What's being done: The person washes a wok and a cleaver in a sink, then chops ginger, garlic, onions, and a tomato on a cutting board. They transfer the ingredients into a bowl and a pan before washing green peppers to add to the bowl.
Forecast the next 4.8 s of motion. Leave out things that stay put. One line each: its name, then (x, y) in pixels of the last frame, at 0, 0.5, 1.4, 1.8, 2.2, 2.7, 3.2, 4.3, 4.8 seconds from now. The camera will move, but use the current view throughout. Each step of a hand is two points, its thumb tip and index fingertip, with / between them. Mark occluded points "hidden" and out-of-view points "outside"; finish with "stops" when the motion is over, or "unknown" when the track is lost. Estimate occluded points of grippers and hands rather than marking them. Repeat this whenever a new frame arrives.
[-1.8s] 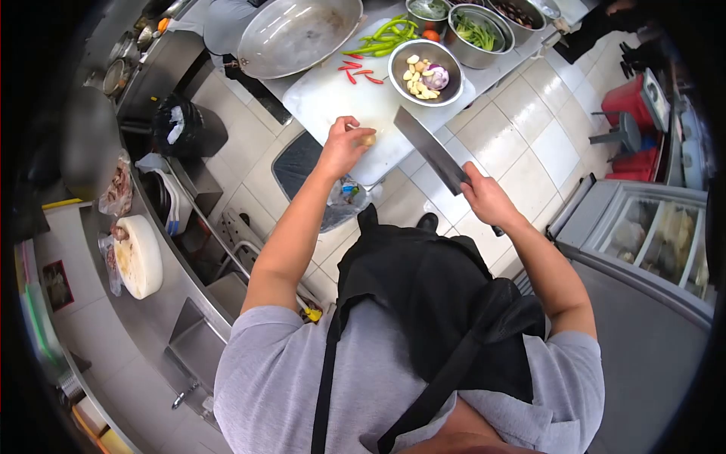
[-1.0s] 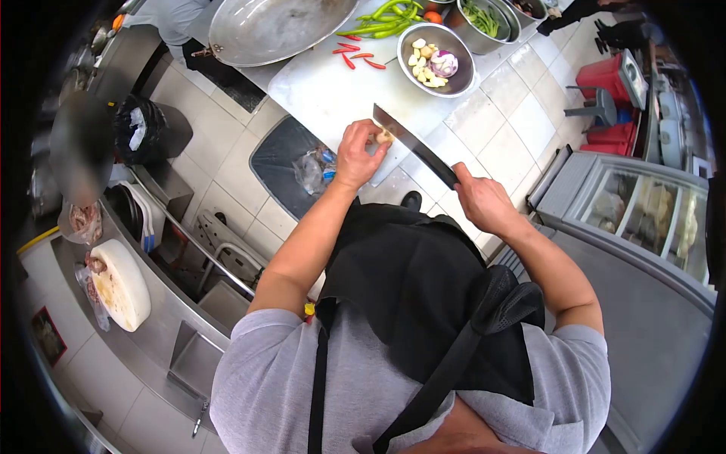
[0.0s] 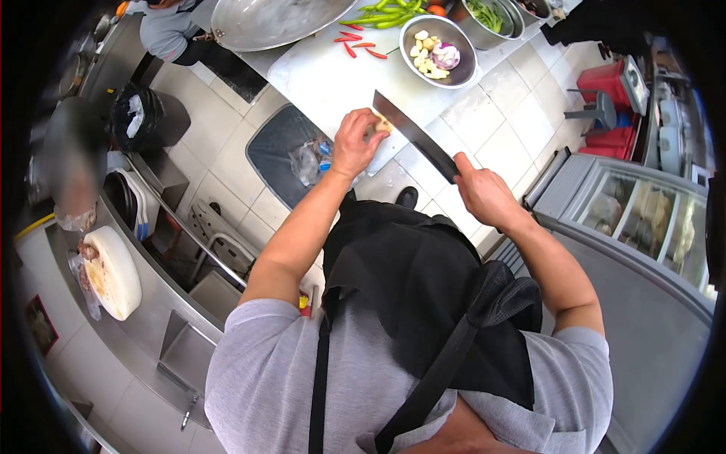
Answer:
steel cleaver: (425, 144) (414, 143) (522, 135) (505, 190) (481, 175) (447, 170) (435, 171) (404, 151) (439, 165)
peeled ginger chunk: (383, 126) (378, 125) (353, 95) (349, 96) stops
ginger slice: hidden hidden (410, 122) (410, 122) (408, 119) (395, 122) (398, 126) (387, 145) (397, 101)
ginger slice: hidden (391, 111) (391, 111) (363, 85) stops
left hand: (385, 135)/(378, 122) (384, 132)/(375, 121) (359, 106)/(347, 83) (367, 98)/(374, 79) (406, 112)/(402, 102) (391, 145)/(389, 129) (401, 148)/(392, 117) (348, 151)/(325, 145) (392, 105)/(382, 82)
right hand: (459, 180)/(464, 171) (452, 182)/(452, 173) (534, 194)/(520, 167) (518, 225)/(508, 196) (491, 219)/(485, 174) (446, 216)/(454, 173) (427, 216)/(439, 171) (417, 206)/(415, 157) (440, 217)/(440, 171)

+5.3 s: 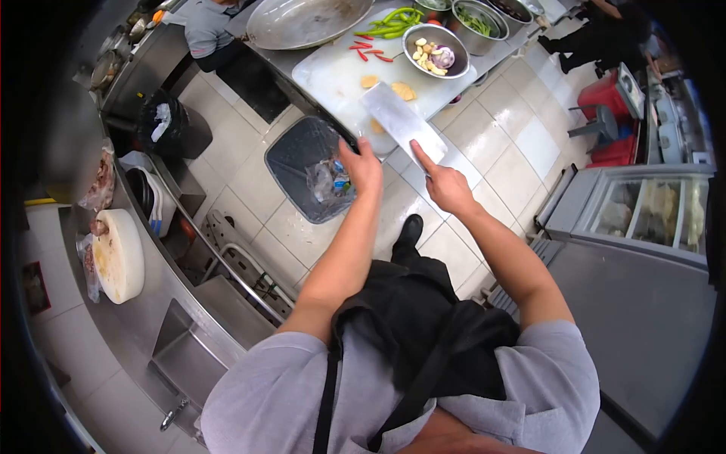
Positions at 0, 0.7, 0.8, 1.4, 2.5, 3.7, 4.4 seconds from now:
steel cleaver: (408, 128) (395, 135) (426, 144) (430, 156) (400, 137) (459, 138) (407, 126)
peeled ginger chunk: (370, 82) (370, 82) (370, 82) (371, 86) (387, 116) stops
ginger slice: (403, 90) (403, 90) (403, 90) (403, 90) (403, 90) (368, 77) (374, 116)
left hand: (366, 138)/(351, 134) (356, 132)/(363, 136) (368, 140)/(346, 128) (375, 94)/(372, 81) (359, 133)/(366, 134) (374, 85)/(365, 71) (374, 128)/(371, 112)
right hand: (435, 181)/(417, 141) (425, 182)/(408, 139) (431, 181)/(427, 134) (447, 195)/(438, 158) (420, 184)/(412, 138) (487, 160)/(483, 157) (446, 161)/(444, 150)

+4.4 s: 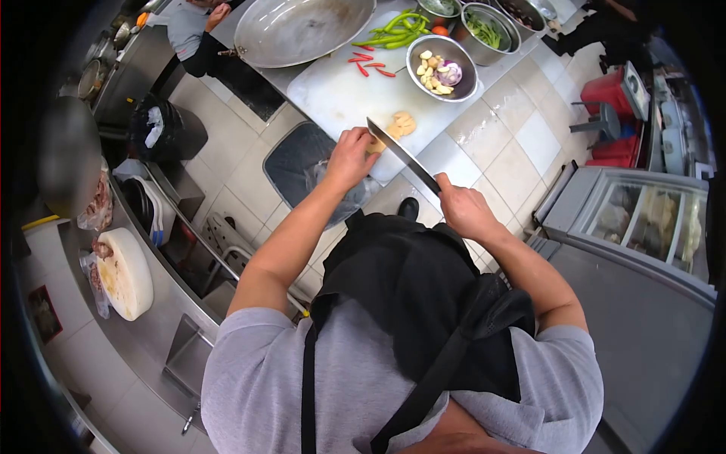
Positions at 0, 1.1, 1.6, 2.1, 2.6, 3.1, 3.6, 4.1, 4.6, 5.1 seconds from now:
steel cleaver: (410, 161) (451, 161) (445, 149) (438, 150) (421, 155) (458, 177) (414, 183) (374, 77) (469, 103) (503, 146)
peeled ginger chunk: (397, 128) (405, 123) (408, 130) (407, 134) (403, 131) (408, 131) (396, 115) (330, 15) (307, 23) (307, 23)
left hand: (375, 157)/(372, 140) (411, 135)/(395, 109) (410, 140)/(414, 128) (408, 140)/(409, 133) (387, 147)/(389, 139) (404, 141)/(404, 119) (415, 134)/(414, 116) (341, 13)/(328, 6) outside (379, 7)/outside
right hand: (448, 199)/(447, 189) (469, 194)/(474, 185) (474, 186)/(475, 177) (475, 186)/(467, 172) (455, 194)/(454, 182) (464, 205)/(461, 196) (411, 197)/(410, 190) (393, 109)/(390, 97) (481, 138)/(478, 131) (511, 182)/(509, 172)

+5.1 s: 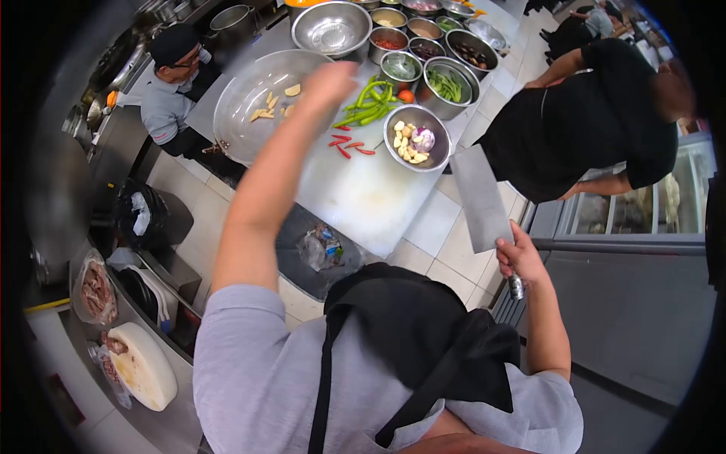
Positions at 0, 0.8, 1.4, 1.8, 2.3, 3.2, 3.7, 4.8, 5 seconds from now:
steel cleaver: (485, 210) (513, 219) (409, 235) (399, 218) (394, 237) (415, 246) (401, 243) (366, 199) (399, 214)
small ginger knob: hidden hidden hidden (378, 249) (381, 244) (387, 236) (381, 228) (310, 123) (290, 94)
left hand: (351, 90)/(348, 79) (408, 137)/(405, 126) (377, 243)/(357, 226) (350, 249)/(352, 242) (349, 235)/(346, 234) (385, 237)/(385, 227) (377, 238)/(379, 234) (319, 131)/(320, 117) (307, 92)/(304, 79)
right hand: (497, 240)/(494, 230) (521, 264)/(515, 242) (434, 274)/(417, 247) (425, 271)/(416, 241) (416, 275)/(395, 246) (448, 269)/(444, 261) (435, 271)/(432, 263) (385, 233)/(379, 226) (417, 239)/(410, 230)

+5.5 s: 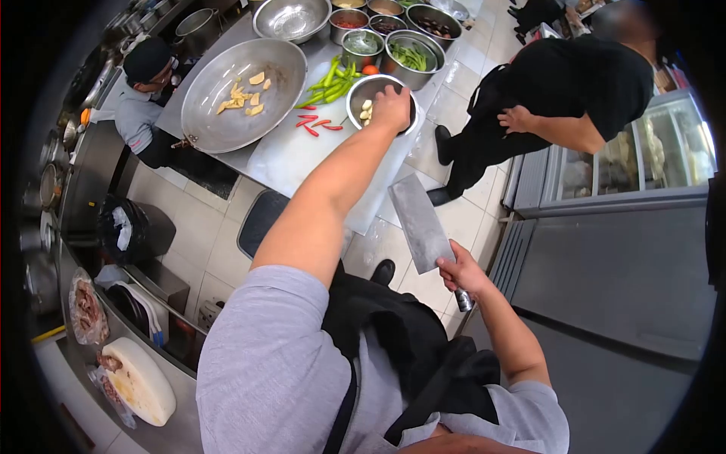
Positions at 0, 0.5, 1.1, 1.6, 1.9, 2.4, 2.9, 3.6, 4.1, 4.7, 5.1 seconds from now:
steel cleaver: (425, 233) (420, 221) (387, 215) (365, 184) (365, 168) (386, 213) (365, 197) (357, 201) (377, 192) (366, 205) (367, 203)
peeled red onion: (377, 142) (359, 181) (356, 200) (357, 199) (357, 200) (357, 201) (345, 195) (342, 196) (347, 181) (343, 193) (343, 195)
left hand: (400, 113)/(402, 96) (366, 184)/(355, 170) (358, 211)/(354, 199) (364, 204)/(354, 194) (360, 211)/(369, 202) (354, 214)/(360, 207) (342, 205)/(347, 198) (340, 206)/(342, 199) (343, 198)/(345, 190) (337, 198)/(339, 196) (337, 199)/(338, 197)
right hand: (438, 261)/(437, 253) (436, 247)/(437, 244) (426, 246)/(426, 239) (392, 203)/(392, 196) (393, 186)/(394, 182) (427, 239)/(422, 231) (408, 219)/(402, 211) (399, 222)/(394, 213) (408, 214)/(411, 206) (403, 229)/(403, 220) (397, 226)/(399, 216)

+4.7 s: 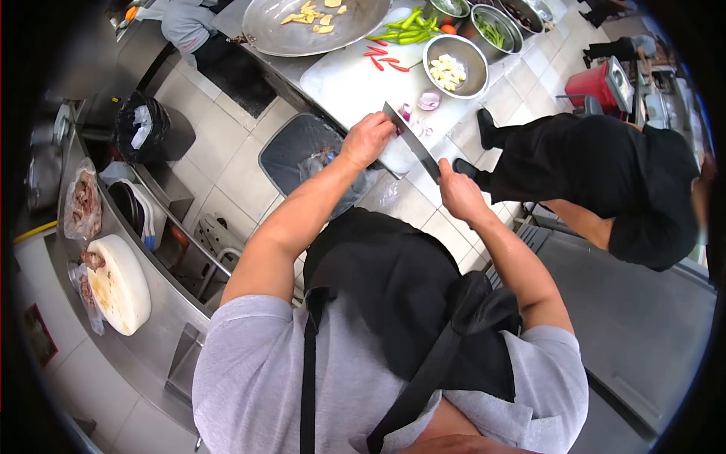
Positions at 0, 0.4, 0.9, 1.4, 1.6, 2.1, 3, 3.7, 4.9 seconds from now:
steel cleaver: (416, 148) (419, 145) (454, 147) (435, 165) (417, 164) (386, 27) (474, 99) (449, 124) (422, 140)
peeled red onion: (396, 129) (395, 131) (405, 121) (425, 127) (418, 127) outside (312, 26) (311, 24) (313, 33)
left hand: (389, 132)/(392, 130) (388, 133)/(391, 131) (394, 127)/(397, 119) (432, 132)/(422, 109) (425, 129)/(419, 116) outside outside (345, 22)/(342, 12) (394, 121)/(393, 116)
right hand: (446, 183)/(449, 174) (442, 177)/(447, 168) (466, 177)/(462, 169) (435, 191)/(436, 184) (415, 188)/(415, 182) (393, 57)/(392, 50) (483, 136)/(480, 125) (463, 163)/(462, 155) (446, 179)/(451, 171)

